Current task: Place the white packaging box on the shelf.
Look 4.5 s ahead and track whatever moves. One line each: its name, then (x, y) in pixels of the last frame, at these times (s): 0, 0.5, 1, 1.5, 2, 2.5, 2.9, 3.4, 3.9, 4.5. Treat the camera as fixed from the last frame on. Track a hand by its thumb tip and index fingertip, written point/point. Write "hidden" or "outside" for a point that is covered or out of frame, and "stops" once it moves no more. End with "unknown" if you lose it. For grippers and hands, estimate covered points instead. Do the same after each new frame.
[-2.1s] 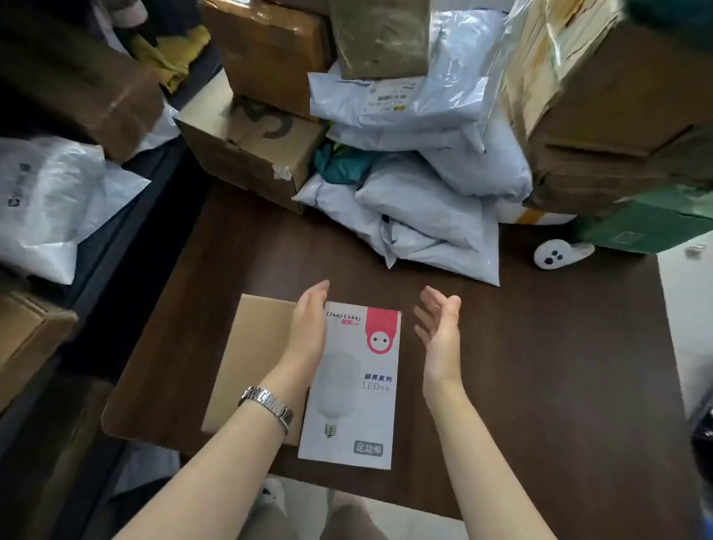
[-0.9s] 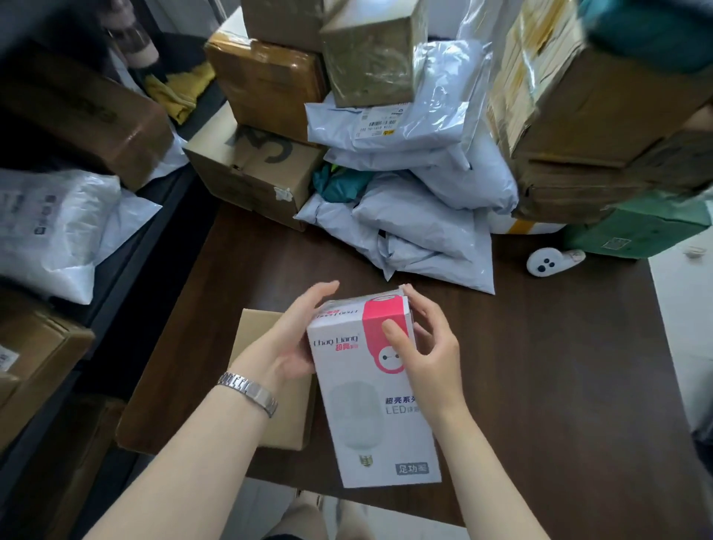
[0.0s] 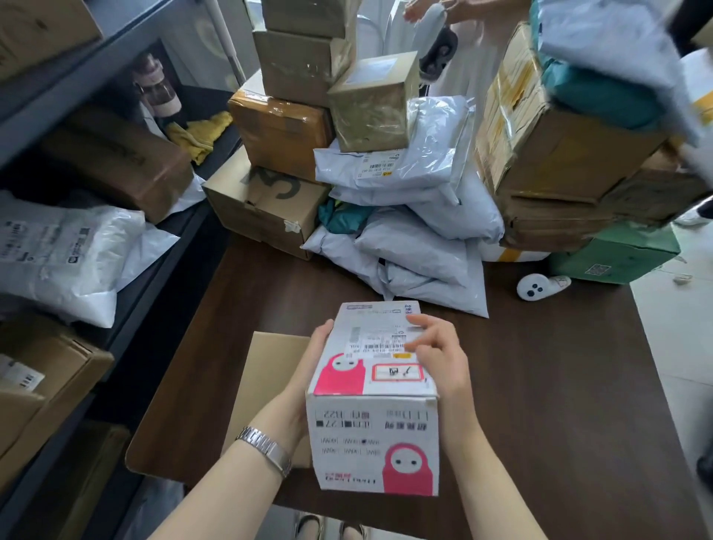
white LED bulb box: (374, 395) (380, 364) (379, 402) (380, 424) (358, 361) (370, 325) (369, 333) (359, 358) (358, 418) outside
left hand: (356, 317)/(362, 340) (347, 313)/(363, 321) (288, 268)/(281, 265) (350, 393)/(347, 397) (322, 348)/(336, 367) (346, 339)/(347, 322) (360, 336)/(332, 308) (337, 324)/(320, 291) (327, 366)/(305, 314) outside
right hand: (409, 345)/(407, 346) (396, 346)/(405, 314) (401, 358)/(385, 368) (361, 351)/(371, 377) (467, 280)/(424, 292) (373, 336)/(412, 292) (382, 340)/(413, 299) (385, 346)/(406, 310) (401, 352)/(405, 337) outside

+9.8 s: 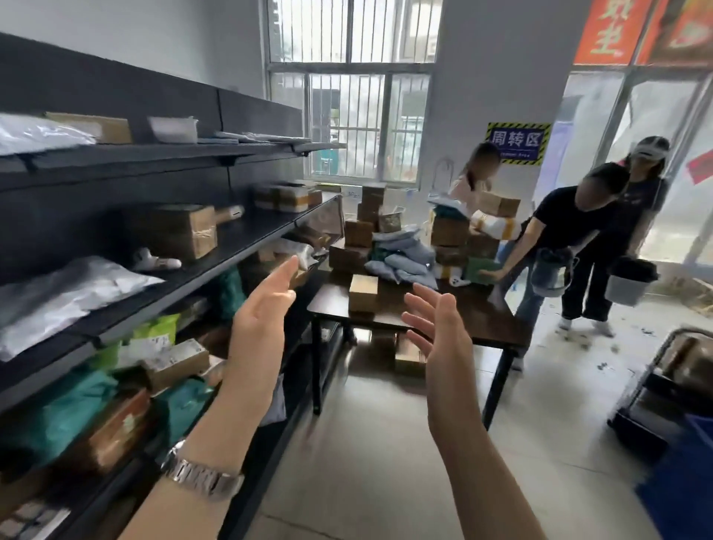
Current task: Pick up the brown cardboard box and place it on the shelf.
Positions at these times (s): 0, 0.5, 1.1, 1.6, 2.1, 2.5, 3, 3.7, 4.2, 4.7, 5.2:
small brown cardboard box: (363, 294) (363, 294) (363, 294) (363, 294) (363, 294) (363, 294) (365, 288) (374, 229) (372, 237) (374, 251) (374, 253)
left hand: (289, 289)/(303, 252) (342, 241)/(354, 225) (354, 213)/(361, 205) (355, 213)/(360, 207) (350, 249)/(352, 246) (348, 271)/(348, 271) (354, 267)/(356, 273) (360, 217)/(372, 222) (361, 222)/(366, 226) (360, 235)/(364, 242) unknown
right hand: (443, 297)/(411, 283) (428, 254)/(410, 250) (422, 223)/(410, 218) (407, 215)/(399, 214) (392, 243)/(386, 245) (388, 262)/(383, 264) (376, 274)/(379, 277) (383, 218)/(386, 219) (390, 229)/(377, 233) (381, 235)/(383, 243) unknown

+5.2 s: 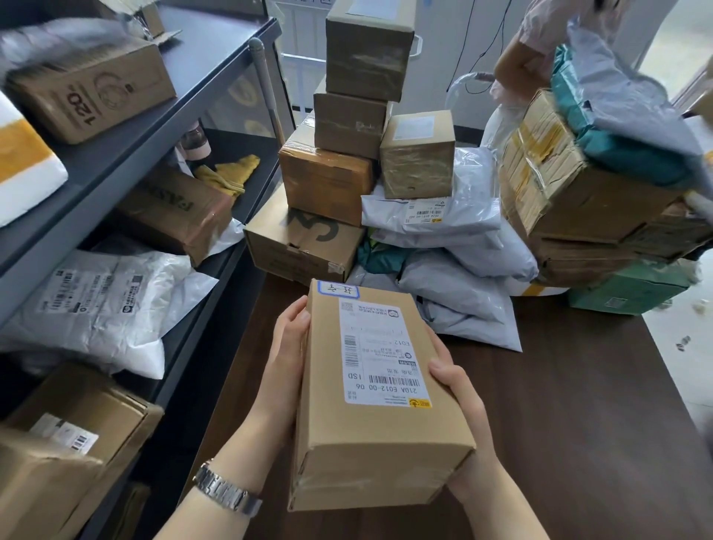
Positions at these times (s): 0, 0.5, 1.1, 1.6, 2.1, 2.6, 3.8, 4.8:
small brown cardboard box: (375, 430) (375, 464) (414, 369) (381, 344) (372, 349) (361, 362) hidden hidden

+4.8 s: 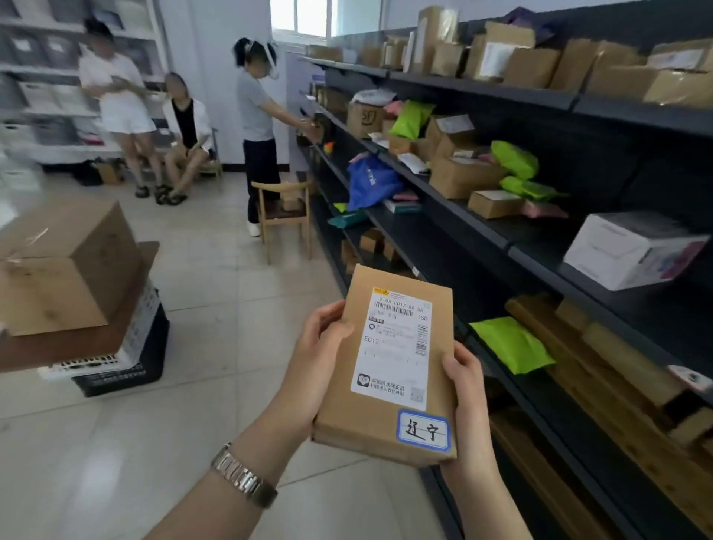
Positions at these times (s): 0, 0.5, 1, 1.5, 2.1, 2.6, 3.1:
small brown cardboard box: (390, 363) (328, 239) (359, 203) (380, 197) (376, 198) (401, 214) (423, 230)
left hand: (346, 320)/(351, 301) (303, 220)/(307, 215) (345, 189)/(349, 185) (370, 184)/(375, 183) (374, 190)/(380, 189) (400, 204)/(407, 202) (421, 219)/(429, 221)
right hand: (440, 355)/(439, 341) (354, 228)/(360, 222) (377, 200)/(383, 198) (395, 198)/(401, 196) (385, 198)/(392, 199) (411, 217)/(415, 220) (436, 227)/(438, 234)

